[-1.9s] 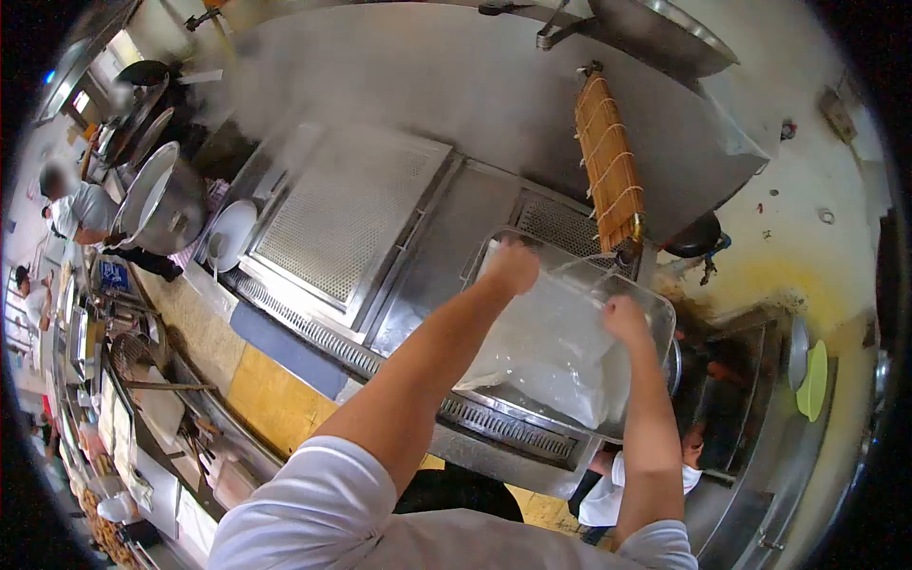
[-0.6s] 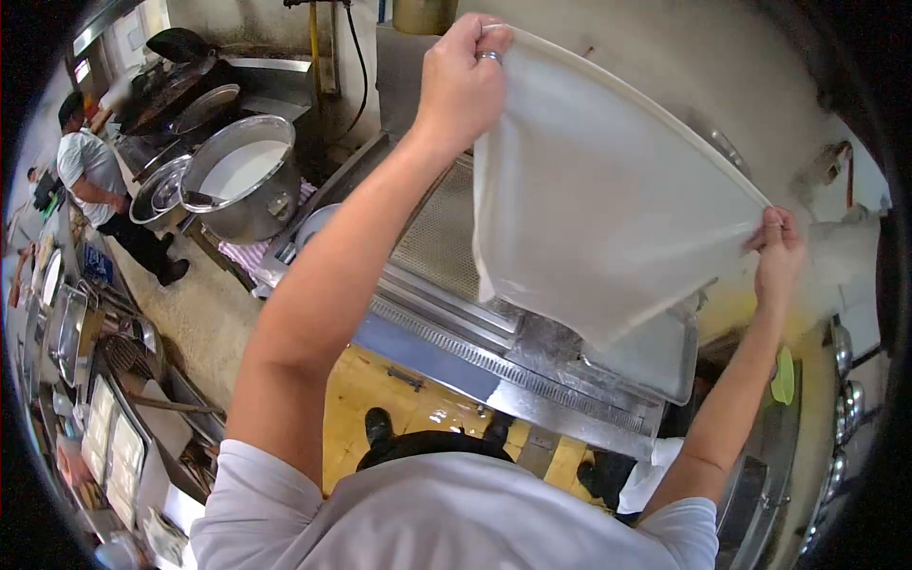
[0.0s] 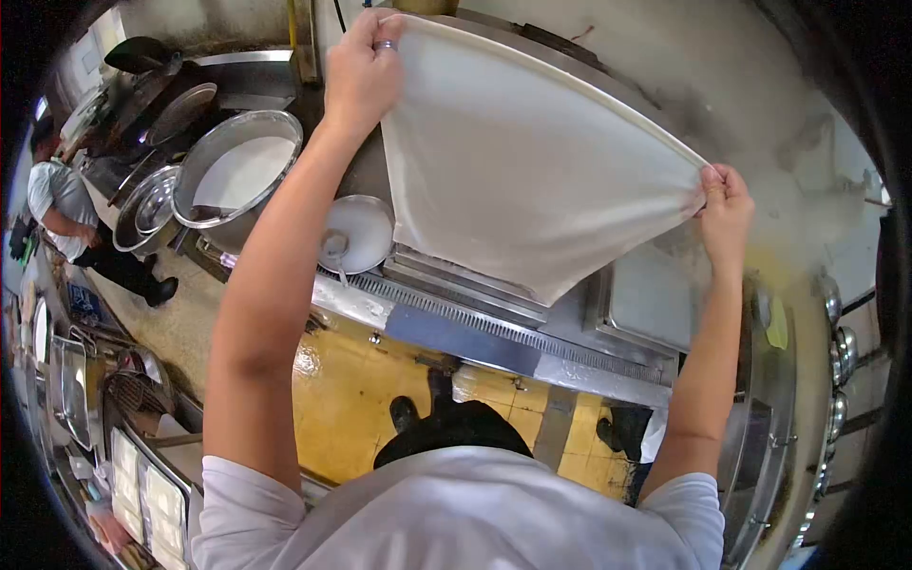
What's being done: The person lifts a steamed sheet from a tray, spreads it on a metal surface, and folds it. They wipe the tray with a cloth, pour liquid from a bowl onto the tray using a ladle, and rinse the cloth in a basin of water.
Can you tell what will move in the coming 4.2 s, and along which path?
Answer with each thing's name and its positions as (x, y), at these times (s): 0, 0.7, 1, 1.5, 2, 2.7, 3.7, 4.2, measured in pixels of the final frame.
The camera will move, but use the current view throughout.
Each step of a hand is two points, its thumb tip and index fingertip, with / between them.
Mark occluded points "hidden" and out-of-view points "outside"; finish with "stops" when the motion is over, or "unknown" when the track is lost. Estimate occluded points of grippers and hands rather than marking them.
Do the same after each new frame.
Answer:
wet white steaming cloth: (527, 164) (467, 272) (474, 258) (480, 230) (483, 227) (477, 214) (485, 202) (489, 215)
left hand: (399, 21)/(395, 20) (409, 212)/(410, 210) (418, 192)/(414, 193) (439, 151)/(436, 152) (445, 143)/(442, 144) (442, 149)/(449, 139) (425, 215)/(432, 205) (417, 247)/(423, 236)
right hand: (708, 166)/(700, 171) (559, 271)/(559, 270) (555, 251)/(560, 253) (563, 211)/(567, 214) (566, 200)/(570, 203) (475, 164)/(480, 163) (438, 228)/(433, 228) (539, 288)/(536, 286)

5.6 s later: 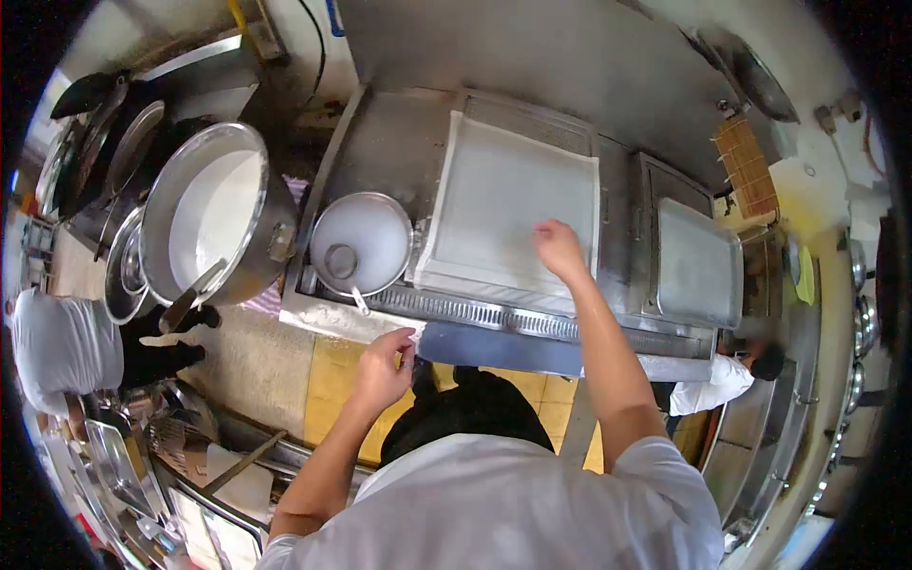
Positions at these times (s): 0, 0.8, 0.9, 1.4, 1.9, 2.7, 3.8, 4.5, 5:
long ladle with wooden handle: (195, 292) (195, 292) (195, 292) (195, 292) (205, 274) (227, 240) (246, 242) (246, 227) (240, 232)
left hand: (408, 352)/(409, 334) (448, 366)/(446, 348) (465, 363)/(463, 344) (394, 397)/(382, 376) (234, 423)/(222, 409) (170, 323)/(161, 304) (188, 308)/(185, 305) stops
right hand: (535, 235)/(537, 228) (590, 284)/(588, 282) (584, 282)/(583, 279) (418, 351)/(404, 324) (169, 339)/(144, 345) (190, 273)/(193, 261) (214, 277)/(227, 262) (213, 246)/(221, 239) (230, 260)/(242, 272)

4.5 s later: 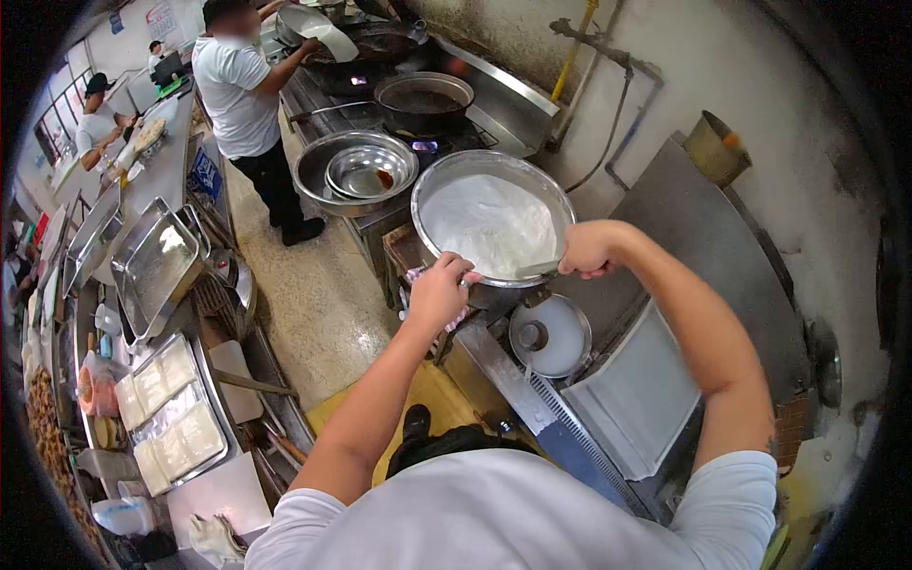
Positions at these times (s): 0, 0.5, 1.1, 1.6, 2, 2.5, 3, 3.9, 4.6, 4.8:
long ladle with wooden handle: (544, 268) (537, 266) (564, 273) (598, 277) (532, 168) (482, 159) (408, 175) (418, 218) (426, 245) (426, 245)
small metal cup ladle: (533, 338) (533, 338) (533, 338) (533, 338) (533, 336) (554, 328) (576, 198) (482, 219) (541, 220) (589, 251)
left hand: (477, 274)/(469, 270) (481, 274)/(475, 269) (563, 313)/(573, 285) (624, 291)/(632, 292) (547, 166)/(553, 160) (481, 141)/(482, 130) (408, 157)/(405, 154) (428, 211)/(434, 202) (430, 269)/(419, 258) (475, 323)/(470, 317)
right hand: (567, 271)/(578, 275) (564, 289)/(562, 302) (598, 345)/(596, 329) (586, 355)/(578, 351) (529, 356)/(539, 362) (558, 353)/(555, 348) (576, 221)/(574, 224) (496, 224)/(498, 228) (562, 240)/(556, 245) (610, 274)/(606, 278)

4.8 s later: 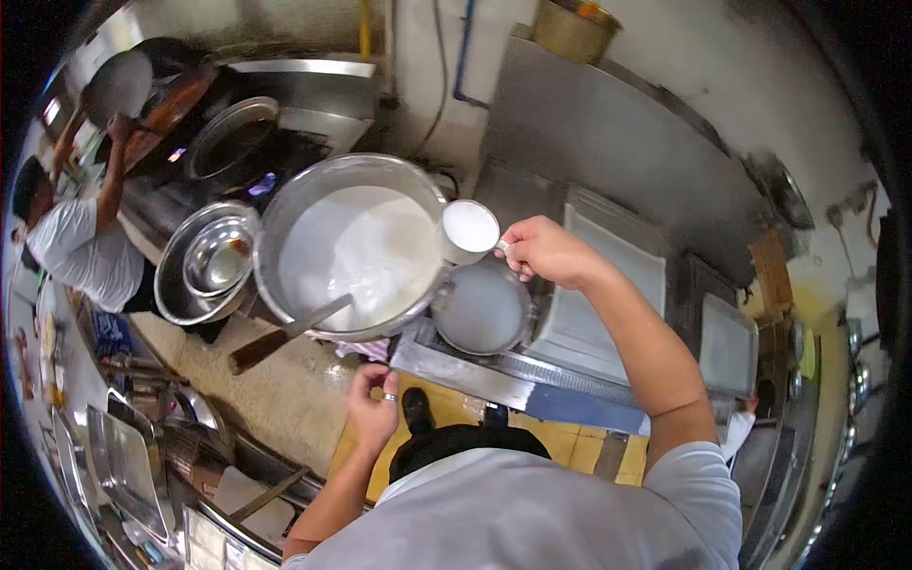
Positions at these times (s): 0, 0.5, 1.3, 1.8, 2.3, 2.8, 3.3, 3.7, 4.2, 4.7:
small metal cup ladle: (469, 231) (629, 282) (636, 296) (642, 313) (646, 280) (673, 266) (684, 279) (688, 286) (658, 296) (525, 304)
left hand: (393, 375)/(384, 371) (567, 364)/(564, 354) (572, 353)/(571, 345) (558, 344)/(557, 337) (575, 335)/(575, 325) (612, 323)/(590, 296) (619, 281)/(600, 251) (648, 321)/(635, 283) (579, 298)/(569, 278) (471, 341)/(468, 334)
right hand: (506, 253)/(504, 261) (637, 303)/(638, 309) (639, 315)/(638, 318) (645, 338)/(645, 334) (652, 301)/(651, 295) (668, 306)/(669, 286) (679, 319)/(680, 298) (684, 326)/(683, 304) (662, 334)/(662, 313) (539, 335)/(528, 330)

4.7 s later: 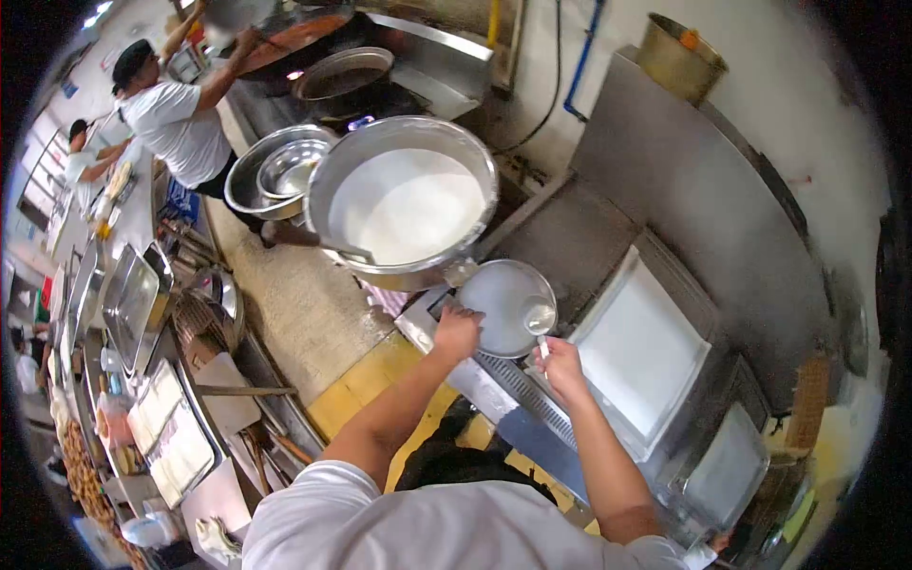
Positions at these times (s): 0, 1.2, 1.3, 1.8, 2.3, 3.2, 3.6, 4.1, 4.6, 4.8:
small metal cup ladle: (539, 318) (494, 324) stops
steel steamer lid: hidden (236, 531) (236, 531) (236, 531) (236, 534) (320, 515) (545, 480) (673, 380) (666, 337) (654, 331)
crumpled off-white rag: (217, 539) (217, 539) (217, 539) (217, 539) (217, 547) (293, 544) (536, 504) (709, 374) (694, 320) (684, 316)
left hand: (476, 333)/(477, 326) (388, 495)/(375, 487) (363, 508)/(350, 502) (258, 569)/(251, 565) outside outside outside (579, 468)/(585, 452) (540, 359)/(541, 347) (541, 354)/(543, 342)
right hand: (540, 356)/(532, 346) (415, 475)/(408, 459) (392, 496)/(383, 482) (257, 564)/(248, 554) (216, 552)/(208, 541) (322, 562)/(309, 559) (564, 523)/(576, 515) (716, 386)/(727, 385) (704, 327)/(715, 330) (693, 322)/(702, 326)

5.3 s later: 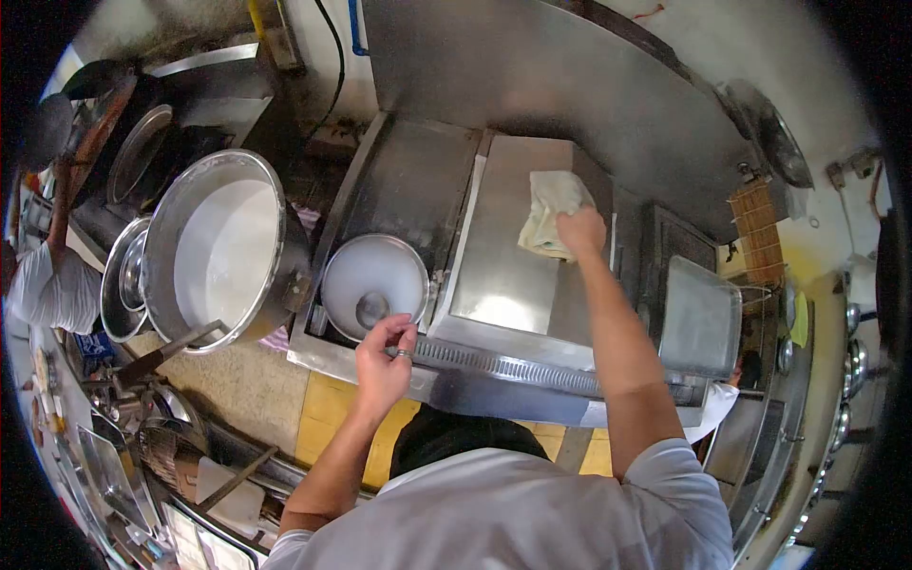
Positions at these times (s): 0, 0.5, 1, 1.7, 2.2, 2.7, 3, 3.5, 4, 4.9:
white steaming cloth: outside outside outside outside outside outside outside outside (516, 522) (749, 460)
left hand: (410, 332)/(406, 318) (429, 329)/(425, 315) (434, 436)/(429, 424) outside outside outside outside outside outside (768, 426)/(782, 403)
right hand: (563, 216)/(579, 214) (556, 212)/(574, 208) (494, 372)/(499, 342) (459, 548)/(442, 537) outside outside outside (463, 537)/(463, 536) (588, 516)/(576, 517) (754, 407)/(759, 390)

